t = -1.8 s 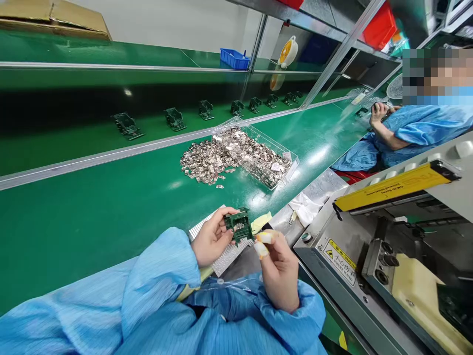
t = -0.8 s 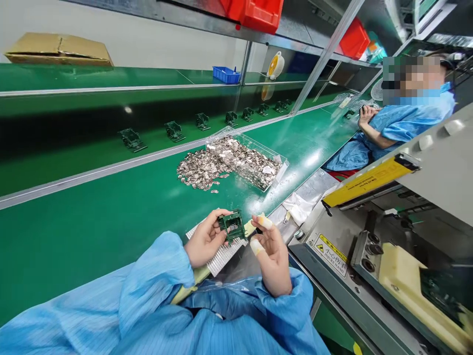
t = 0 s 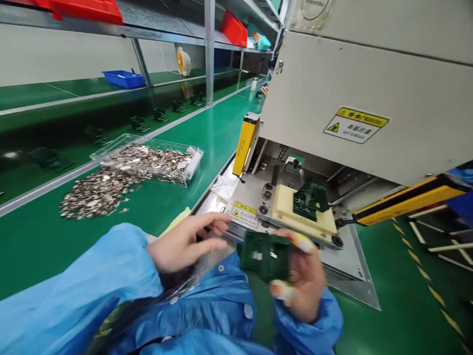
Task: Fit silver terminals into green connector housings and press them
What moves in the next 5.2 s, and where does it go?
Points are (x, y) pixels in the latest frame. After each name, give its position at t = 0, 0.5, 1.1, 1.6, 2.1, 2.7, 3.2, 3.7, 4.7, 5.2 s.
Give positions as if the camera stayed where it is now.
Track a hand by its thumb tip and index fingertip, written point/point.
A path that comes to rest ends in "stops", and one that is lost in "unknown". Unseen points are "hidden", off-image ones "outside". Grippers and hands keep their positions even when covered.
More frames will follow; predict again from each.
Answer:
green connector housing: (266, 256) (359, 232) (311, 201) stops
green connector housing: (310, 200) (314, 191) (218, 235) (231, 231) (58, 215) outside outside stops
green connector housing: hidden hidden hidden hidden hidden hidden hidden outside (29, 269) (142, 240)
left hand: (226, 244)/(232, 224) (330, 204)/(316, 172) (215, 248)/(222, 223) (223, 250)/(231, 221) (32, 235)/(13, 213) outside unknown
right hand: (272, 277)/(290, 234) (368, 241)/(395, 229) (359, 234)/(375, 223) unknown

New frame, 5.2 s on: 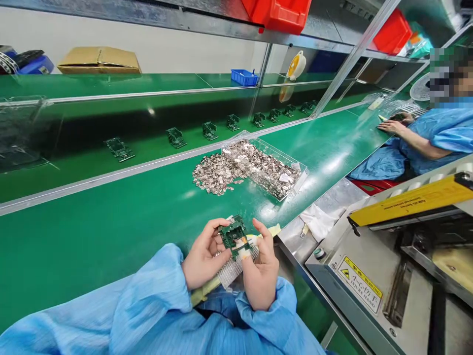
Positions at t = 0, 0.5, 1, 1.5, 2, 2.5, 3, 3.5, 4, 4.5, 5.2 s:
green connector housing: (234, 236) (233, 243) (231, 245) (229, 248) (236, 259) (243, 225) (244, 228) (242, 226) (251, 241) (255, 247) (269, 276)
silver gridded sheet: (231, 266) (231, 266) (231, 266) (231, 266) (231, 266) (238, 262) (233, 261) (234, 260) (223, 240) stops
left hand: (236, 250)/(230, 225) (229, 245)/(227, 232) (228, 246)/(227, 233) (228, 252)/(227, 235) (241, 263)/(239, 247) (255, 234)/(245, 218) (251, 235)/(246, 219) (251, 232)/(241, 217) (251, 244)/(250, 229) (249, 250)/(253, 235) (282, 292)/(288, 265)
right hand: (242, 249)/(239, 244) (237, 251)/(235, 248) (234, 251)/(239, 244) (230, 252)/(239, 250) (244, 263)/(254, 262) (253, 259)/(249, 265) (250, 264)/(245, 272) (257, 275)/(257, 269) (273, 264)/(268, 258) (257, 256)/(254, 250) (287, 330)/(306, 269)

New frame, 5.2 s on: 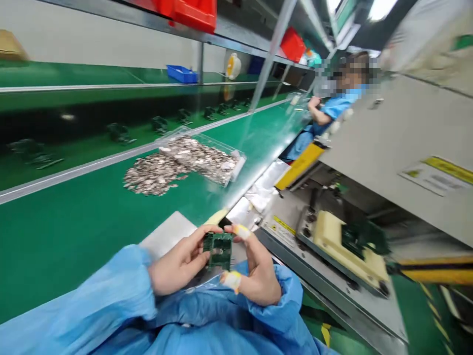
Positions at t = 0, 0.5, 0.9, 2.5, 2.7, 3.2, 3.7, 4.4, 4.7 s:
green connector housing: (362, 239) (368, 235) (283, 236) (48, 198) outside (1, 164) (23, 159) stops
green connector housing: (218, 249) outside (384, 246) hidden hidden hidden hidden hidden hidden
green connector housing: hidden hidden hidden hidden outside outside outside (65, 247) (69, 249)
left hand: (217, 254)/(225, 232) (380, 258)/(369, 215) (297, 251)/(295, 221) (40, 197)/(13, 182) outside outside unknown
right hand: (222, 280)/(234, 228) outside (376, 249)/(388, 229) (250, 227)/(251, 217) (213, 206)/(212, 201) (188, 179)/(184, 177) (192, 182)/(193, 181) (169, 220)/(171, 221) (178, 227)/(172, 223)

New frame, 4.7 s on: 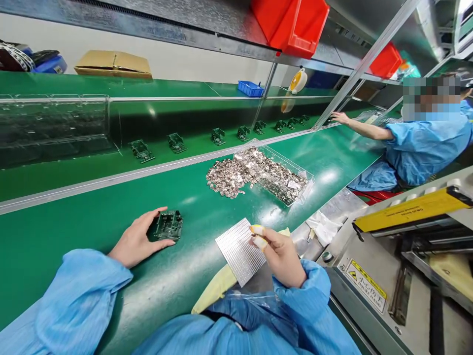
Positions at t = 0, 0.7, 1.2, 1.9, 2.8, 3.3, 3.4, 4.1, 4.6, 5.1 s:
green connector housing: (167, 226) (230, 247) (233, 252) (230, 256) (249, 268) (260, 230) stops
silver gridded sheet: (242, 250) (242, 250) (242, 250) (242, 250) (242, 250) (248, 263) stops
left hand: (174, 239)/(167, 210) (239, 265)/(229, 233) (234, 263)/(232, 236) (229, 259)/(229, 241) (248, 270)/(249, 252) (269, 235)/(260, 220) (266, 234)/(259, 220) (259, 237)/(259, 219) stops
right hand: (255, 240)/(248, 234) (246, 261)/(244, 261) (238, 262)/(237, 263) (232, 264)/(239, 258) (261, 275)/(265, 272) (268, 257)/(263, 266) (269, 258)/(264, 266) (261, 270)/(257, 276) (262, 267)/(257, 278) (257, 275)/(255, 282)

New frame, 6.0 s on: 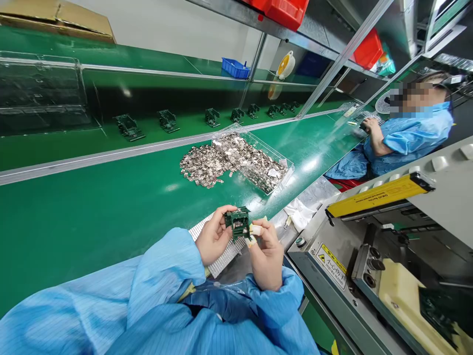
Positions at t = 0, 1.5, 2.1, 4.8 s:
green connector housing: (446, 316) (446, 316) (446, 316) (282, 257)
green connector housing: (238, 223) (268, 257) outside (459, 313)
left hand: (236, 226)/(235, 210) (266, 259)/(265, 237) outside/(395, 338) (322, 279)/(309, 255)
right hand: (248, 235)/(245, 232) (262, 276)/(282, 235) outside outside

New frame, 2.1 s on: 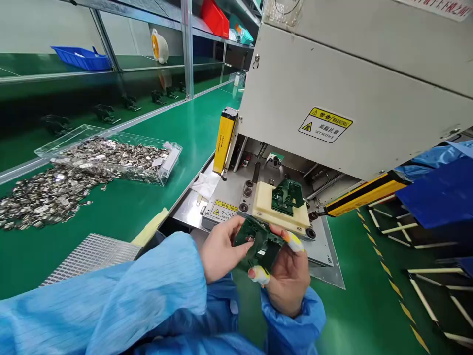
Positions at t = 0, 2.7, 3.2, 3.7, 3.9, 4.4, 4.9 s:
green connector housing: (287, 196) (196, 230) (70, 235) outside outside outside outside
green connector housing: (258, 246) (283, 191) (283, 191) hidden hidden hidden hidden
left hand: (261, 250)/(255, 235) (196, 231)/(204, 216) outside outside outside unknown
right hand: (250, 268)/(283, 233) (344, 259)/(333, 259) unknown

